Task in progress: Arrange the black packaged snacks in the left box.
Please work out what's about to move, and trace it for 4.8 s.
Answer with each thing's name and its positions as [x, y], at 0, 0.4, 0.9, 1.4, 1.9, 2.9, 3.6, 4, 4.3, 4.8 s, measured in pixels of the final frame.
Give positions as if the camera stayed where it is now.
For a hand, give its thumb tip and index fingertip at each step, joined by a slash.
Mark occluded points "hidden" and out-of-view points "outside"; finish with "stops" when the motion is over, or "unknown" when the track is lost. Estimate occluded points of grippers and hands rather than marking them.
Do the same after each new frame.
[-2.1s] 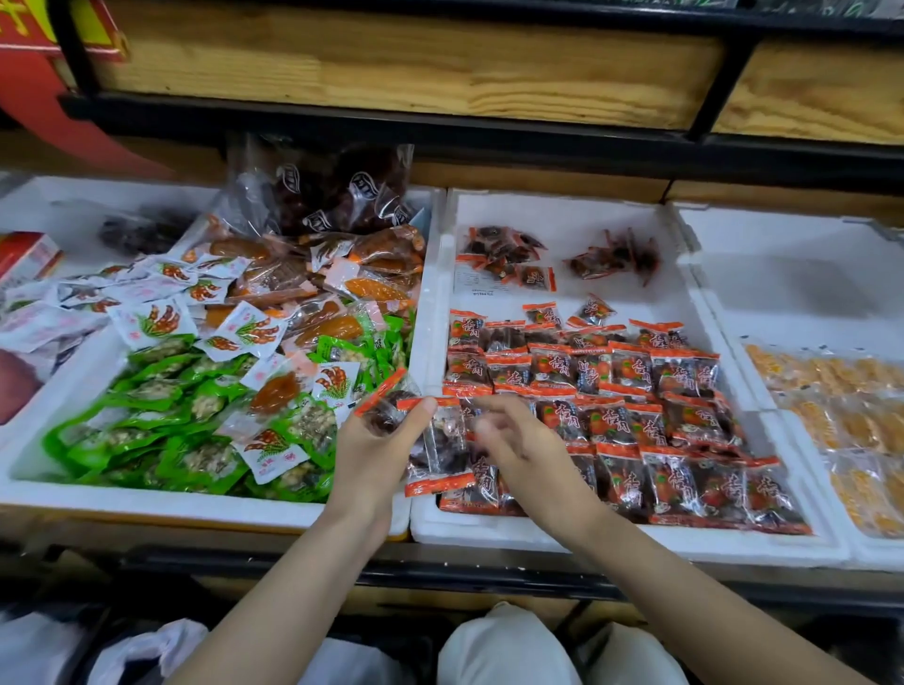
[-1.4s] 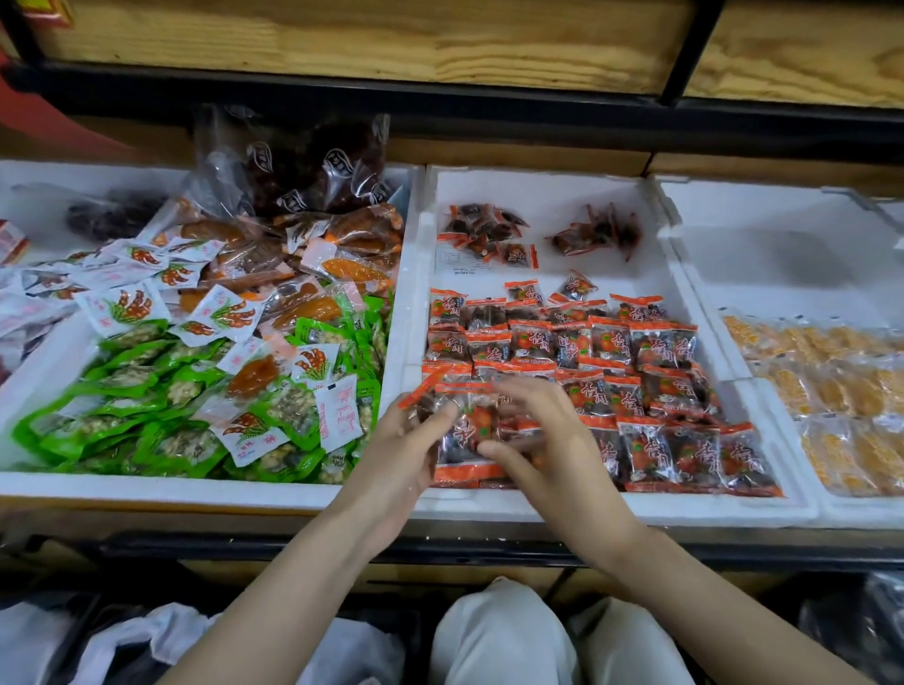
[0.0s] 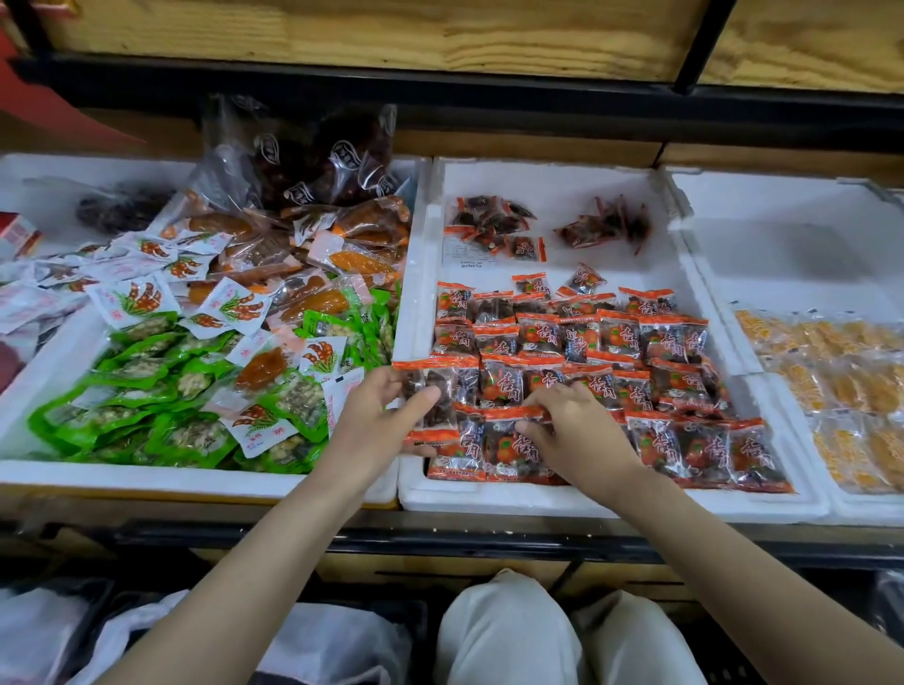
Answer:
black snack packet with orange edges: [431, 400] [464, 411] [527, 422] [519, 414] [514, 441] hidden hidden hidden hidden hidden
black snack packet with orange edges: hidden hidden hidden hidden hidden hidden hidden [525, 256] [513, 240] [510, 217]
left hand: [433, 379]/[431, 364] [455, 381]/[482, 384] [529, 419]/[522, 401] [518, 391]/[516, 353] [479, 478]/[474, 425] [519, 243]/[499, 195] [499, 182]/[513, 198] [491, 208]/[488, 210] [491, 220]/[483, 218] [496, 217]/[494, 218]
right hand: [519, 417]/[520, 399] [513, 406]/[513, 354] [549, 392]/[548, 402] [510, 427]/[526, 411] [518, 419]/[519, 404] [555, 254]/[571, 213] [515, 217]/[506, 184] [519, 236]/[536, 218] [512, 234]/[520, 231] [516, 214]/[513, 215]

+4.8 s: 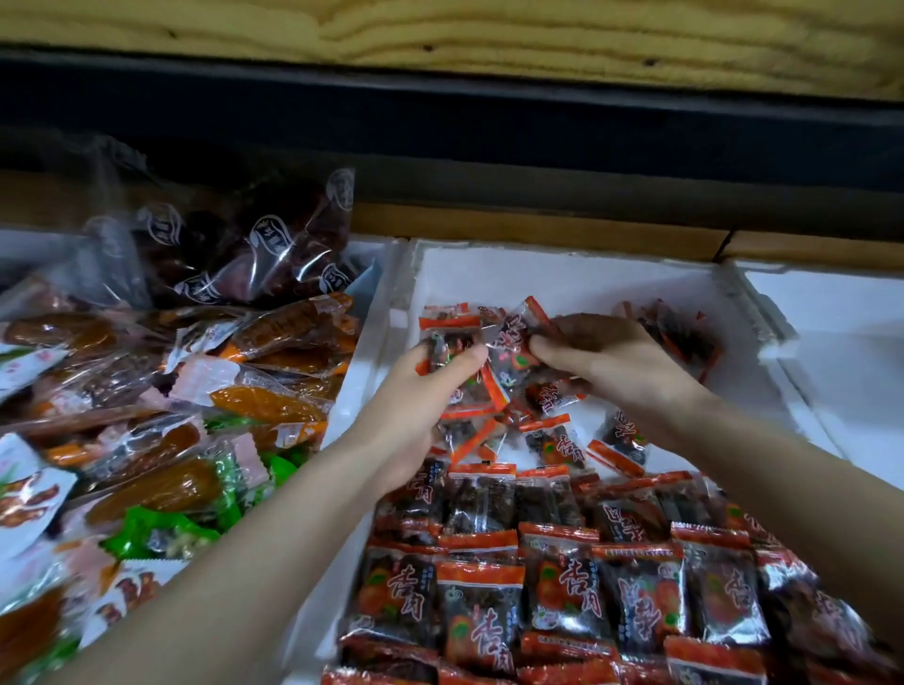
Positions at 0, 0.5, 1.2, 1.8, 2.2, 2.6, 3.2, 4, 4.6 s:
black snack packet with orange edges: [511, 350] [416, 404] [409, 480] [409, 490] [409, 490] [409, 490] hidden hidden hidden
black snack packet with orange edges: hidden hidden hidden [488, 415] [507, 380] [502, 459] hidden hidden hidden
black snack packet with orange edges: [452, 346] [320, 380] [278, 393] [371, 374] [369, 380] [361, 373] [470, 437] [565, 436] [553, 477]
black snack packet with orange edges: hidden [326, 474] [292, 483] [372, 456] [371, 460] [365, 462] [421, 436] [491, 471] [464, 456]
left hand: [487, 347]/[486, 343] [367, 375]/[374, 375] [334, 378]/[340, 368] [407, 368]/[400, 338] [400, 371]/[396, 344] [398, 364]/[393, 334] [508, 421]/[501, 394] [494, 418]/[498, 397] [477, 394]/[491, 377]
right hand: [522, 343]/[517, 340] [430, 423]/[436, 409] [402, 462]/[419, 462] [485, 433]/[489, 373] [498, 385]/[502, 354] [484, 446]/[498, 434] [496, 403]/[485, 395] [560, 466]/[566, 410] [538, 469]/[575, 480]

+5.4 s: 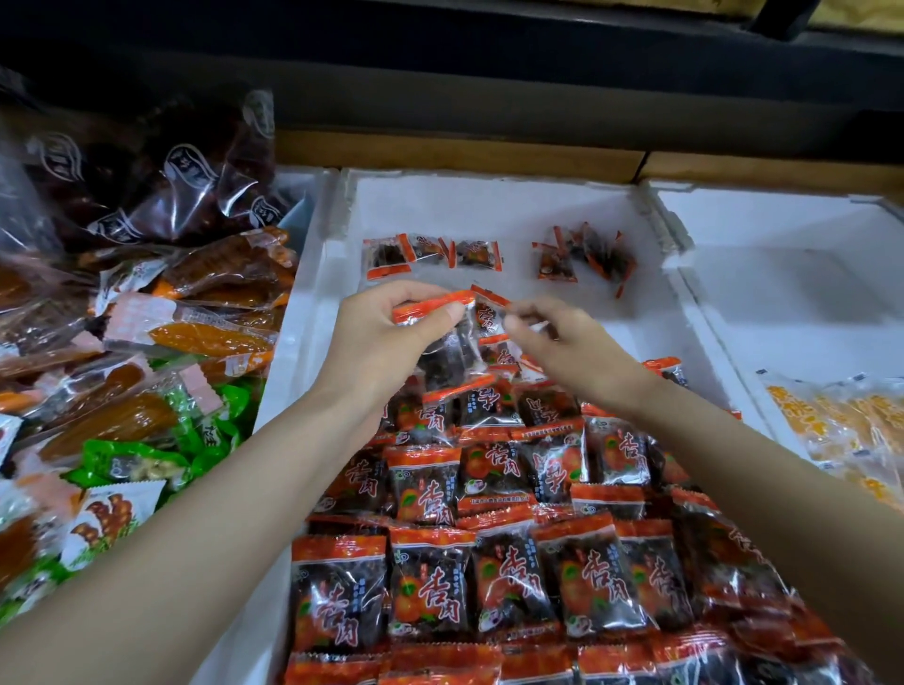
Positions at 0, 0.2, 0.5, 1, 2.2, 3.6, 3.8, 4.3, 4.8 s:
black snack packet with orange edges: [446, 343] [509, 322] [550, 362] [545, 398] [545, 398] hidden hidden hidden hidden
black snack packet with orange edges: [489, 314] [489, 314] [489, 314] [490, 311] [537, 268] [688, 416] [694, 424] [712, 396] [691, 436]
black snack packet with orange edges: hidden hidden hidden [556, 343] [637, 296] [729, 434] [745, 442] hidden hidden
left hand: [465, 299]/[466, 289] [520, 273]/[525, 271] [515, 417]/[495, 348] [510, 345]/[498, 312] [533, 236]/[524, 240] [665, 366]/[657, 379] [671, 378]/[663, 389] [690, 421]/[690, 402] [649, 469]/[635, 392]
right hand: [496, 321]/[488, 318] [509, 325]/[500, 295] [546, 353]/[547, 343] [549, 333]/[553, 291] [647, 277]/[646, 291] [721, 385]/[715, 393] [731, 375]/[709, 359] [685, 404]/[701, 372] [676, 442]/[674, 360]

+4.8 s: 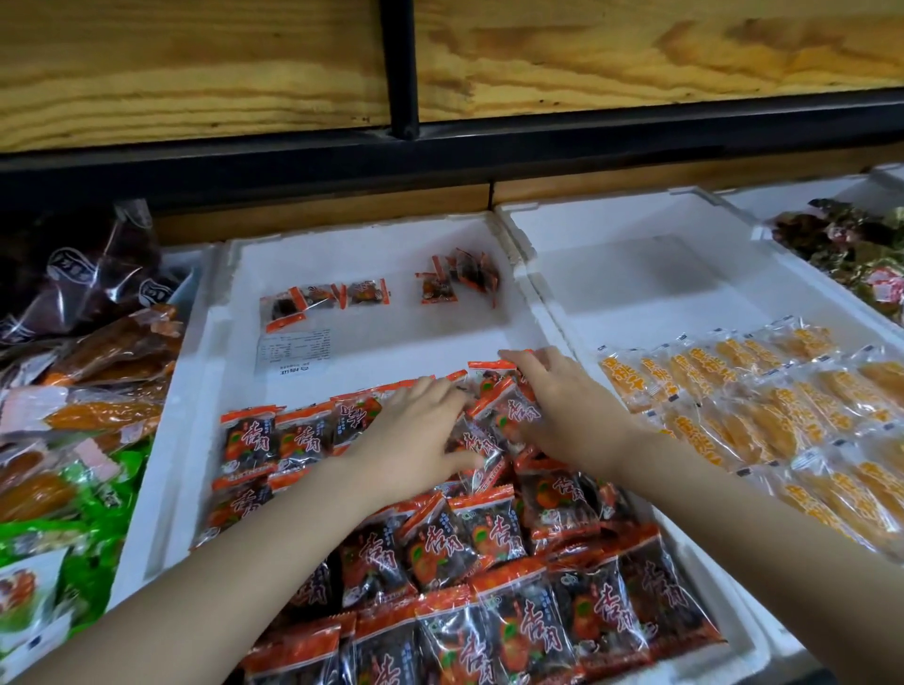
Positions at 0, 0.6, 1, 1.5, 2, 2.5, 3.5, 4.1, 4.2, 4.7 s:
black snack packet with orange edges: hidden hidden hidden hidden [331, 355] [319, 322] [296, 326] [307, 301] [309, 305] [237, 386]
black snack packet with orange edges: hidden hidden hidden hidden hidden [299, 297] [279, 308] [270, 286] [269, 288] [180, 363]
left hand: [486, 447]/[477, 387] [390, 342]/[393, 308] [348, 322]/[317, 279] [384, 326]/[364, 284] [342, 339]/[323, 340] [311, 290]/[322, 296] [272, 283]/[301, 296] [298, 287]/[287, 284] [299, 291]/[285, 286] [224, 367]/[197, 350]
right hand: [507, 421]/[498, 354] [477, 300]/[477, 257] [442, 294]/[451, 251] [433, 303]/[418, 274] [392, 269]/[394, 262] [324, 344]/[306, 298] [290, 313]/[276, 292] [341, 355]/[357, 329] [344, 351]/[356, 324] [312, 337]/[316, 340]

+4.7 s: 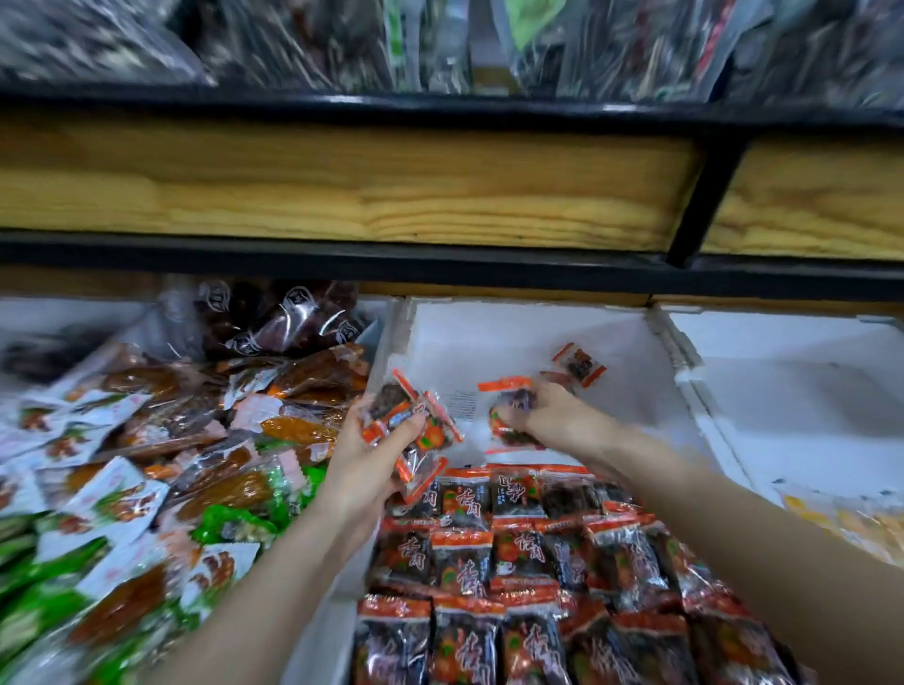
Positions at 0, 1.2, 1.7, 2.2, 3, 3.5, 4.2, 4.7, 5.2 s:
black snack packet with orange edges: [511, 412] [357, 649] [474, 622] [452, 571] [440, 662] [456, 649] outside outside hidden
black snack packet with orange edges: [428, 438] outside outside outside outside outside [395, 569] [383, 586] [395, 595]
black snack packet with orange edges: [388, 405] [284, 593] [269, 615] [272, 622] [275, 627] [266, 631] [197, 613] [221, 644] [226, 635]
left hand: [423, 418]/[402, 397] [330, 612]/[320, 566] [295, 627]/[295, 593] [297, 633]/[291, 588] [301, 636]/[299, 594] [286, 631]/[290, 597] [216, 602]/[207, 583] [242, 633]/[213, 628] [238, 611]/[210, 604]
right hand: [496, 405]/[493, 407] [348, 633]/[346, 609] [476, 609]/[484, 557] [467, 585]/[490, 545] [434, 609]/[442, 528] [440, 667]/[428, 555] [362, 616]/[410, 580] [356, 604]/[375, 568] [395, 606]/[403, 584]

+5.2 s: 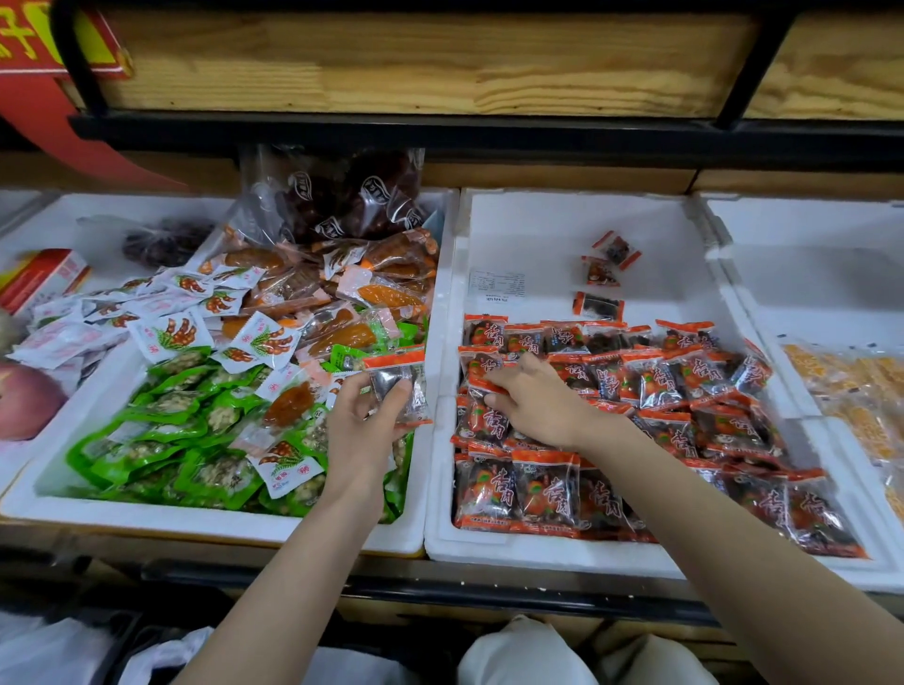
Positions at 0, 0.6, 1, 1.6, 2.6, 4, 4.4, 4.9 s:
black snack packet with orange edges: [398, 387] [547, 386] [614, 402] [609, 378] hidden hidden hidden hidden
black snack packet with orange edges: [597, 306] [597, 306] [597, 306] [597, 306] [597, 306] [552, 263] [563, 277] [580, 290]
black snack packet with orange edges: [600, 271] [600, 271] [600, 271] [600, 271] [600, 271] [547, 242] [561, 257] [574, 271]
black snack packet with orange edges: [616, 250] [616, 250] [616, 250] [616, 250] [616, 250] [616, 250] [606, 256] [705, 274]
left hand: [402, 376]/[388, 368] [549, 402]/[558, 381] [588, 455]/[591, 380] [580, 449]/[556, 385] [596, 296]/[595, 271] [564, 249]/[558, 239] [578, 268]/[571, 252] [594, 289]/[584, 268]
right hand: [489, 393]/[489, 388] [564, 370]/[553, 387] [622, 401]/[621, 379] [628, 357]/[626, 349] [644, 276]/[641, 251] [594, 254]/[604, 239] [591, 270]/[606, 264] [656, 324]/[669, 332]

